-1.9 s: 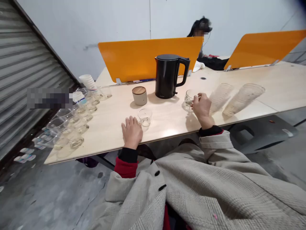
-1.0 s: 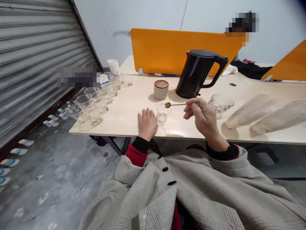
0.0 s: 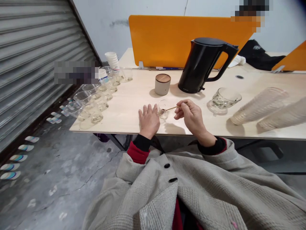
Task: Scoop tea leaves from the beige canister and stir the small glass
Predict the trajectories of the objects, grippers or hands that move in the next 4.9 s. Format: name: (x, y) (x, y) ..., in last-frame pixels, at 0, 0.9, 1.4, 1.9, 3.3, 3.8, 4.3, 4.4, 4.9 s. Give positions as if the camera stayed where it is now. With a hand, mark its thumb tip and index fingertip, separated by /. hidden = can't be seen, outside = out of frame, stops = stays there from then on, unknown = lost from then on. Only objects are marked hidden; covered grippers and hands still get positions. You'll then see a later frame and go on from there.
long gold spoon: (174, 107) (180, 103) (240, 92) (230, 94) (223, 100) stops
left hand: (157, 113)/(156, 105) (157, 113)/(155, 106) (156, 113)/(155, 107) (156, 114)/(155, 107) (156, 114)/(154, 108) (156, 114)/(154, 108) (156, 114)/(154, 108) (157, 114)/(154, 108) (154, 116)/(153, 111)
right hand: (179, 100)/(178, 106) (191, 98)/(186, 102) (250, 92)/(241, 89) (228, 98)/(231, 92) (169, 119)/(174, 107) (169, 119)/(174, 107) (169, 119)/(174, 107) (170, 119)/(174, 107) (163, 114)/(169, 99)

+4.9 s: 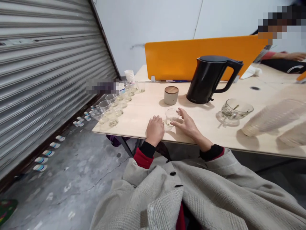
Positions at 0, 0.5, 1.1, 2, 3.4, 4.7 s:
small clear plastic cup: (171, 118) (156, 103) (141, 93) (138, 90) stops
left hand: (162, 123)/(162, 119) (153, 126)/(151, 121) stops
right hand: (170, 121)/(177, 108) (154, 106)/(159, 97) (140, 94)/(145, 89) unknown

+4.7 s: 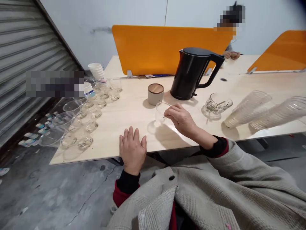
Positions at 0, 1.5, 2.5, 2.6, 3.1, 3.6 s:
beige tea canister: (155, 95) (154, 95) (163, 130) stops
round wooden lid: (155, 88) (153, 87) (164, 123) (165, 123) (166, 123) (170, 120)
left hand: (144, 136)/(138, 129) (144, 137)/(139, 130) (144, 136)/(139, 129) (144, 136)/(139, 129) (169, 139)/(156, 124) (171, 136)/(156, 122)
right hand: (166, 115)/(165, 119) (148, 94)/(150, 84) (160, 134)/(157, 113) (160, 136)/(157, 112) (160, 134)/(159, 112) (164, 126)/(160, 110)

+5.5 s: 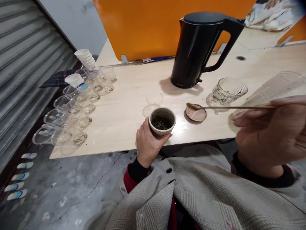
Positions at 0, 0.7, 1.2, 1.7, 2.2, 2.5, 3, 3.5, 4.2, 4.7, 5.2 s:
long gold spoon: (234, 107) (178, 122) (177, 119) (175, 122) (182, 109) (189, 96) (168, 94) (236, 71) (235, 80) (235, 84) (228, 92)
right hand: (288, 101)/(261, 105) (187, 123)/(180, 124) (191, 115)/(185, 114) (184, 119)/(178, 119) (202, 100)/(199, 103) (210, 86)/(206, 91) (178, 88)/(175, 90) (259, 76)/(251, 71) unknown

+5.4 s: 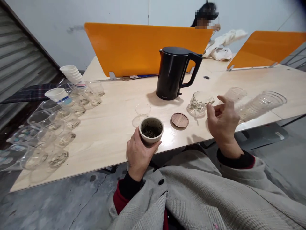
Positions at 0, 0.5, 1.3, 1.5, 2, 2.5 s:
beige tea canister: (151, 132) (152, 132) (153, 138) (152, 140) (153, 138) (148, 91)
round wooden lid: (180, 120) (178, 119) (154, 135) (153, 135) (154, 134) (150, 80)
left hand: (157, 139)/(140, 127) (158, 140)/(140, 127) (163, 144)/(147, 129) (162, 143)/(147, 130) (164, 146)/(146, 128) (167, 149)/(151, 131)
right hand: (207, 104)/(214, 96) (172, 121)/(173, 112) (148, 145)/(144, 126) (147, 146)/(143, 129) (149, 146)/(143, 124) (146, 89)/(144, 71)

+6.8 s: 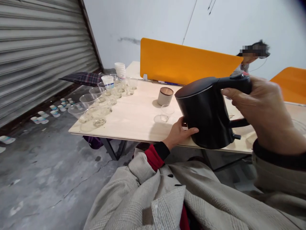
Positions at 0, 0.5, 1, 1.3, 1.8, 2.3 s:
right hand: (221, 91)/(234, 96) (211, 89)/(218, 90) (208, 89)/(215, 90) (205, 89)/(213, 90) (204, 89)/(212, 90) (207, 89)/(213, 90)

